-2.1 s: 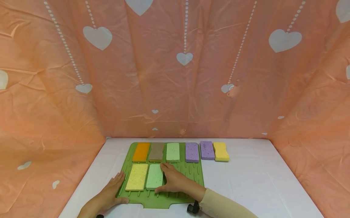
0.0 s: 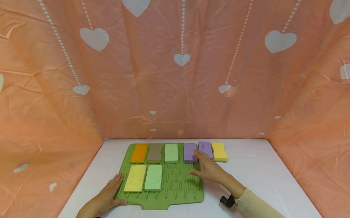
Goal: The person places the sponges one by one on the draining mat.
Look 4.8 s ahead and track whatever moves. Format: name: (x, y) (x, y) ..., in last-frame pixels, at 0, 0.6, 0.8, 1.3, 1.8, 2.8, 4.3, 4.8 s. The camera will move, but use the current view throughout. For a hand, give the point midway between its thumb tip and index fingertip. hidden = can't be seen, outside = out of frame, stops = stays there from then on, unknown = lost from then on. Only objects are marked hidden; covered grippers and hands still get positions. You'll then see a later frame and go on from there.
yellow wavy-edged sponge: (219, 151) (219, 151) (219, 151) (219, 151) (219, 151) (219, 151) (219, 153) (214, 156)
right hand: (190, 161) (201, 156) (204, 154) (211, 151) (215, 149) (217, 151) (219, 154) (214, 157)

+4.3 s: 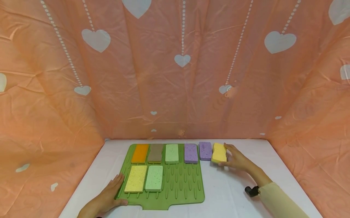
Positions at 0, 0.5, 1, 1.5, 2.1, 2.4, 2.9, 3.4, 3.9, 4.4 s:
yellow wavy-edged sponge: (219, 153) (214, 156) (206, 162) (197, 168) (186, 173) (182, 176) (176, 177) (173, 177) stops
right hand: (220, 154) (215, 157) (207, 163) (197, 169) (186, 174) (182, 176) (176, 177) (172, 178) stops

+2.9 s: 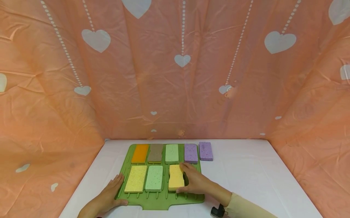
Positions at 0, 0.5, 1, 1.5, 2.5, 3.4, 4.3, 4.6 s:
right hand: (176, 177) (172, 178) (171, 178) (172, 178) (193, 161) (205, 151) stops

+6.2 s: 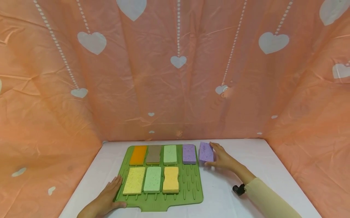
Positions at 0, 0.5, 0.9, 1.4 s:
purple sponge: (206, 153) (206, 159) (203, 166) (196, 174)
right hand: (206, 153) (206, 159) (203, 167) (195, 175)

